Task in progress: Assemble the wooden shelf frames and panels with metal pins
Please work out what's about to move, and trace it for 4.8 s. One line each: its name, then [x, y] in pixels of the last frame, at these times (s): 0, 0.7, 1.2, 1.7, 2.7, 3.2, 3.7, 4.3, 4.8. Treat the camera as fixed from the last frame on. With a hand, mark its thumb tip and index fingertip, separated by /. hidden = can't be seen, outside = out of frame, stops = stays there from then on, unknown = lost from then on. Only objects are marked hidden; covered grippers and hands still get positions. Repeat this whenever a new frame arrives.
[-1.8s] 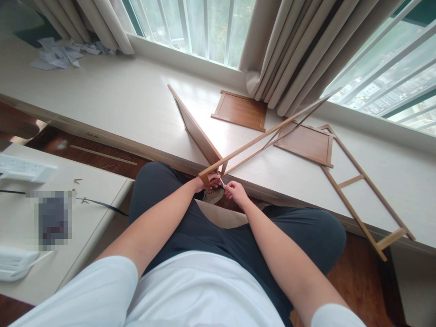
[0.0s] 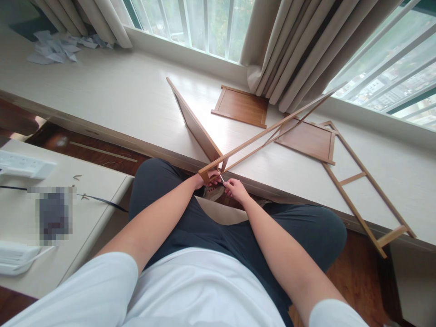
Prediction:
wooden ladder-like side frame: [261, 134] [261, 135] [261, 135] [261, 135] [262, 135] [270, 138] [267, 137] [260, 135] [258, 132]
wooden shelf panel: [196, 125] [195, 125] [195, 125] [196, 125] [196, 126] [201, 133] [201, 137] [197, 134] [194, 131]
left hand: [222, 173]/[221, 178] [222, 173]/[220, 179] [222, 173]/[220, 179] [222, 173]/[220, 178] [221, 174]/[220, 180] [221, 176]/[220, 181] [220, 177]/[220, 180] [218, 173]/[218, 177] [212, 169]/[211, 172]

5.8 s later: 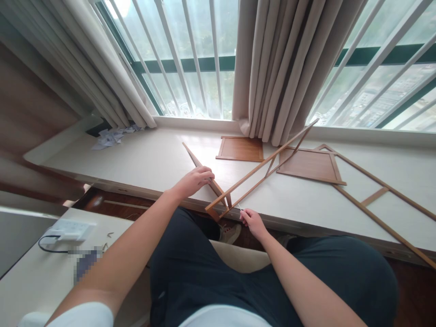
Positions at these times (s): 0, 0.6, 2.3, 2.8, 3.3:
wooden ladder-like side frame: [262, 166] [262, 163] [238, 176] [231, 176] [231, 175]
wooden shelf panel: [205, 176] [204, 174] [186, 158] [182, 157] [183, 156]
left hand: [210, 180]/[214, 181] [203, 174]/[206, 178] [181, 178]/[177, 182] [178, 177]/[177, 162] [176, 175]/[174, 163]

